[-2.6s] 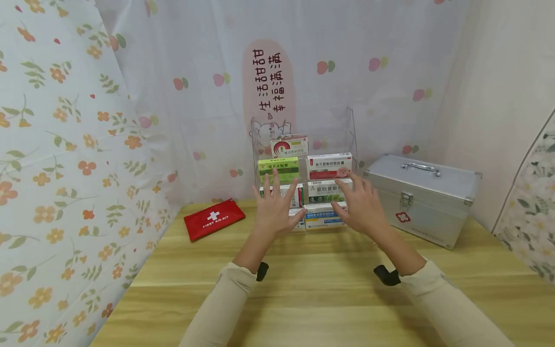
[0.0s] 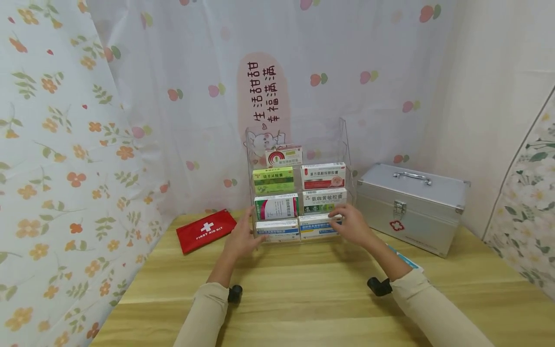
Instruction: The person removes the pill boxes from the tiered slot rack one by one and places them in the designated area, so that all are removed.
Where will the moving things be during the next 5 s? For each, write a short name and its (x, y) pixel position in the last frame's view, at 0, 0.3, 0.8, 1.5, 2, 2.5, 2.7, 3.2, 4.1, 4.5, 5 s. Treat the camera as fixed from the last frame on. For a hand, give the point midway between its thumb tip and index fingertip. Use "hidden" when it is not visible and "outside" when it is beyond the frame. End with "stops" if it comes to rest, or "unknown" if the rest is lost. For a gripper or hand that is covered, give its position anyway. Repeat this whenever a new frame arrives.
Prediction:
blue and white pill box with yellow stripe: (319, 227) (319, 227) (319, 227) (318, 226) (319, 226) (320, 223) (321, 221) (323, 214) (314, 230) (309, 240) (305, 245)
right hand: (333, 221) (334, 222) (335, 224) (336, 225) (337, 222) (339, 219) (341, 218) (344, 214) (336, 228) (330, 236) (326, 238)

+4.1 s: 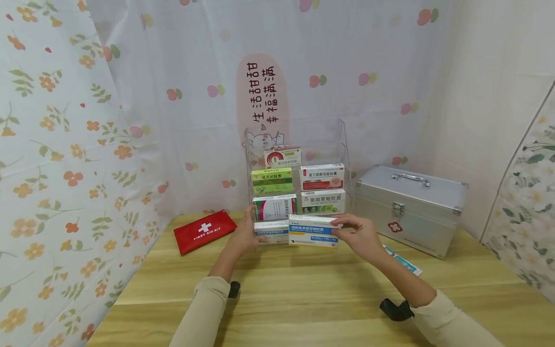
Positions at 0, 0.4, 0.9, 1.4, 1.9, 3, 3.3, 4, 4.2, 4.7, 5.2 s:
blue and white pill box with yellow stripe: (313, 231) (308, 241) (304, 246) (303, 249) (300, 253) (290, 256) (287, 257) (281, 259) (279, 259) stops
right hand: (335, 229) (329, 237) (324, 239) (323, 242) (317, 242) (309, 247) (305, 247) (298, 251) (296, 252) (296, 248) (298, 236)

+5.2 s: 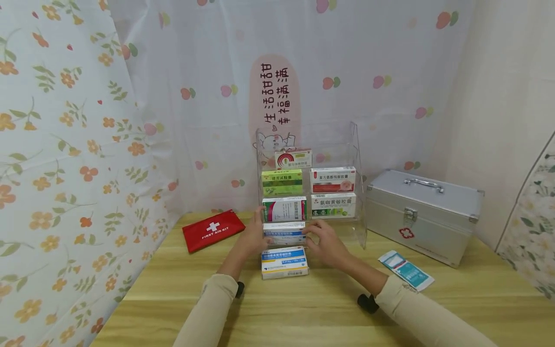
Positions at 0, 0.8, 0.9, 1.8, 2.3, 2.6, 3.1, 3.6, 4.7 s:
blue and white pill box with barcode: (284, 233) (284, 234) (285, 234) (288, 232) (298, 225) (309, 224) (322, 234) (330, 244) (332, 254)
right hand: (307, 238) (304, 236) (304, 237) (306, 236) (317, 227) (331, 226) (343, 232) (351, 237) (353, 246)

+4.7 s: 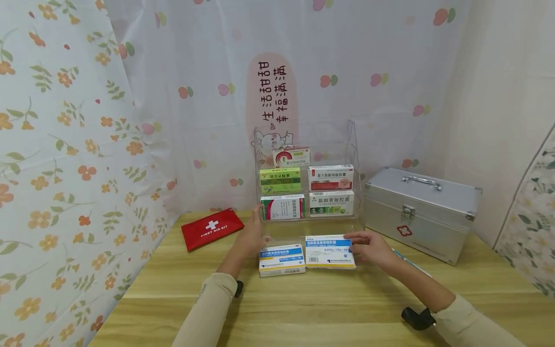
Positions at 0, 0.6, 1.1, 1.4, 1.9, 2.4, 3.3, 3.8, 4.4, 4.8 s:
blue and white pill box with yellow stripe: (282, 260) (279, 261) (276, 261) (272, 260) (265, 261) (263, 262) stops
blue and white pill box with barcode: (330, 252) (327, 257) (324, 258) (320, 257) (312, 257) (310, 257) stops
right hand: (351, 244) (347, 247) (341, 251) (337, 251) (328, 250) (327, 250) (334, 240) (339, 226) (344, 208) (345, 204)

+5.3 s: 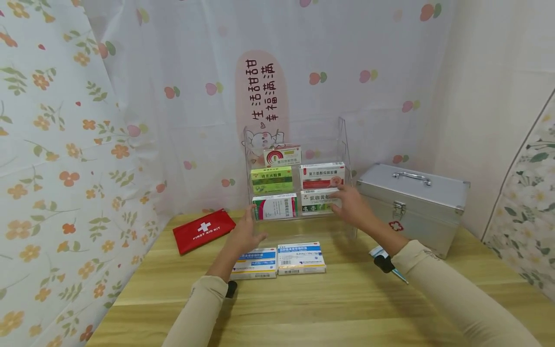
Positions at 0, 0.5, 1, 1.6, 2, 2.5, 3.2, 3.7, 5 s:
white pill box with green picture strip: (323, 202) (320, 202) (319, 203) (319, 200) (318, 193) (319, 188) (329, 191) (329, 201) (348, 234)
right hand: (334, 203) (334, 204) (336, 206) (335, 203) (334, 196) (337, 193) (350, 194) (351, 201) (371, 228)

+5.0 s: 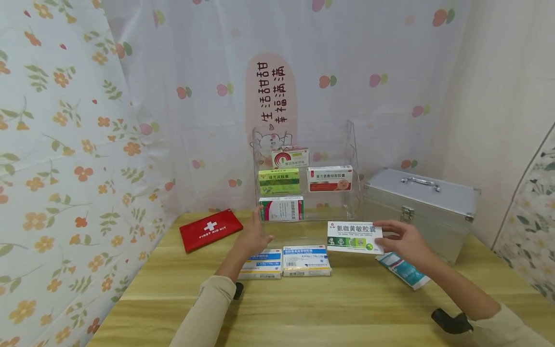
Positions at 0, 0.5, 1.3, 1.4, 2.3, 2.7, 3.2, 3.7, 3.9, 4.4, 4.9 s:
white pill box with green picture strip: (355, 237) (359, 251) (355, 252) (354, 253) stops
right hand: (378, 232) (379, 240) (375, 246) (375, 247) (373, 250) (375, 247) (372, 243) (359, 234) (353, 231) (340, 224) (329, 216)

